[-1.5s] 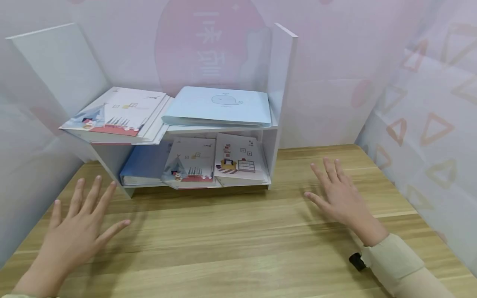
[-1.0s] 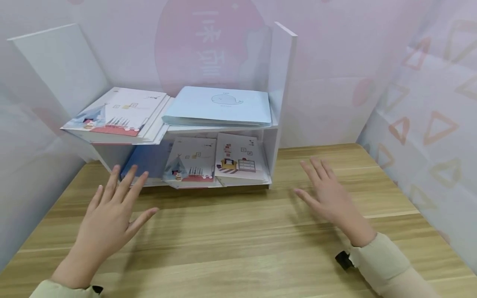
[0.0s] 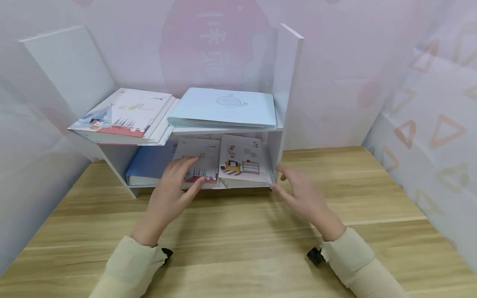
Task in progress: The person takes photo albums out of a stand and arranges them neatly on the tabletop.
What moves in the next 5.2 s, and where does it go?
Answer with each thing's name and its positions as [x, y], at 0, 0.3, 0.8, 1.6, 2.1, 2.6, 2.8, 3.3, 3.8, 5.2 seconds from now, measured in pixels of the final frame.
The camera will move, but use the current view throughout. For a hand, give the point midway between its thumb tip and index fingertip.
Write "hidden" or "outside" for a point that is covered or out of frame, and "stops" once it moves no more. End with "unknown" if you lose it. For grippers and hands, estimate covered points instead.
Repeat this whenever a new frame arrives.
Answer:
left hand: [195, 169] [204, 162] [216, 160] [216, 165] stops
right hand: [266, 176] [261, 176] [257, 174] [256, 174] [256, 173] [256, 171] stops

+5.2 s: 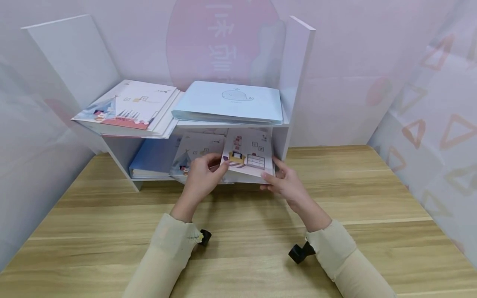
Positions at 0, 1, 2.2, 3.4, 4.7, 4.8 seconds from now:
white photo album with yellow armchair cover: [247, 153] [249, 151] [240, 155] [221, 167] [193, 180] [190, 182]
left hand: [221, 160] [220, 155] [208, 162] [187, 178] [157, 199] [153, 200]
right hand: [261, 165] [263, 160] [256, 167] [238, 181] [211, 195] [208, 196]

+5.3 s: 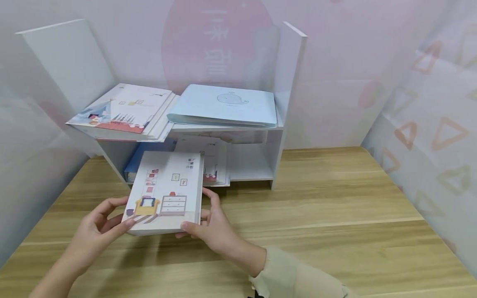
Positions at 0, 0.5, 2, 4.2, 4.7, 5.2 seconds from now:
white photo album with yellow armchair cover: [167, 190] [147, 195] [106, 225] [111, 237] [111, 239] [105, 242]
left hand: [128, 212] [105, 217] [51, 243] unknown
right hand: [186, 203] [169, 209] [130, 237] [134, 253] [136, 257] [128, 265]

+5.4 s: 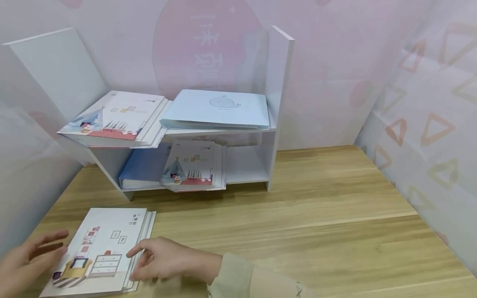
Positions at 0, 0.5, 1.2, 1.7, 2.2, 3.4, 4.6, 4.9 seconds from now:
left hand: [67, 237] [96, 212] [134, 188] [151, 179] [155, 176] [157, 178] [162, 179] [162, 178]
right hand: [124, 266] [143, 228] [191, 193] [208, 182] [215, 180] [214, 183] [224, 175] [223, 179]

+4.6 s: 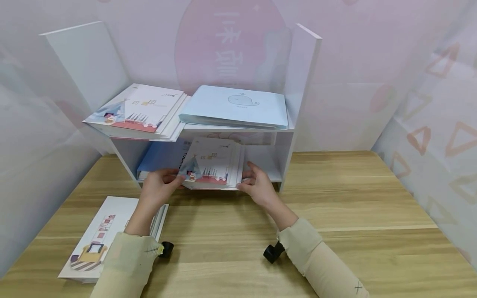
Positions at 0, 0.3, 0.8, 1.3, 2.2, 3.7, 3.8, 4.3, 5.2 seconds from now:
white photo album with blue tent cover: [212, 163] [213, 164] [213, 164] [214, 164] [214, 162] [215, 164] [215, 164] [213, 169] [209, 176]
left hand: [176, 173] [177, 173] [178, 173] [179, 174] [180, 173] [181, 178] [181, 180] [180, 185] [173, 197]
right hand: [237, 173] [236, 177] [233, 180] [233, 178] [233, 176] [237, 178] [237, 179] [235, 185] [231, 195]

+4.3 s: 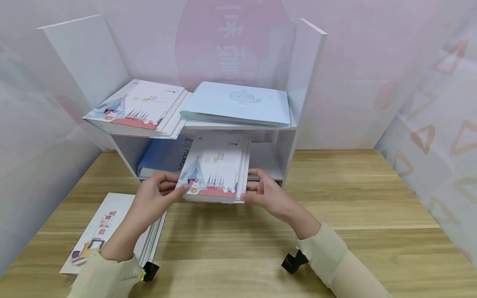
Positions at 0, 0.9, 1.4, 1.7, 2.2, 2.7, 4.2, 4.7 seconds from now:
white photo album with blue tent cover: [214, 167] [210, 174] [205, 183] [202, 188] [196, 198] [193, 205] [188, 222] [186, 225]
left hand: [180, 183] [174, 195] [167, 204] [164, 210] [157, 223] [154, 230] [147, 245] [146, 247]
right hand: [236, 183] [232, 194] [228, 203] [225, 208] [221, 218] [218, 225] [209, 239] [209, 241]

